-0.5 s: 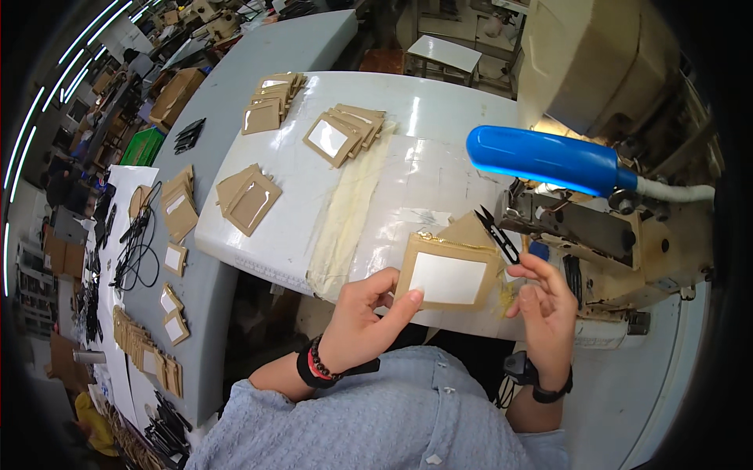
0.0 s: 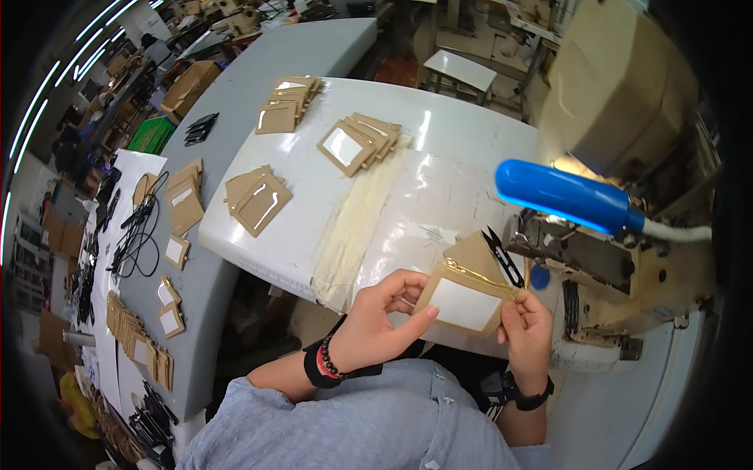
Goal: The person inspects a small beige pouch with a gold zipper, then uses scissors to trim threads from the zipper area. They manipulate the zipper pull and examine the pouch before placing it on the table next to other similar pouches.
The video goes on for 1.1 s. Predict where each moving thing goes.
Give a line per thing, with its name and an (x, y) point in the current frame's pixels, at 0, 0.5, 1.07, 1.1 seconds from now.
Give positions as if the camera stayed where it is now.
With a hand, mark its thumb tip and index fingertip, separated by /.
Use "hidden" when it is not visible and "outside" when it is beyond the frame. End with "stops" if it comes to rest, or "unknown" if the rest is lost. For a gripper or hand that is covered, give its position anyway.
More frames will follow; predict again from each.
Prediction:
beige pouch with gold zipper and white window: (466, 298) (406, 269) (294, 202) (295, 200)
left hand: (433, 309)/(435, 293) (377, 270)/(379, 254) (277, 204)/(269, 194) (275, 199)/(267, 189)
right hand: (503, 302)/(496, 303) (471, 297)/(470, 283) (500, 291)/(497, 288) (501, 291)/(499, 288)

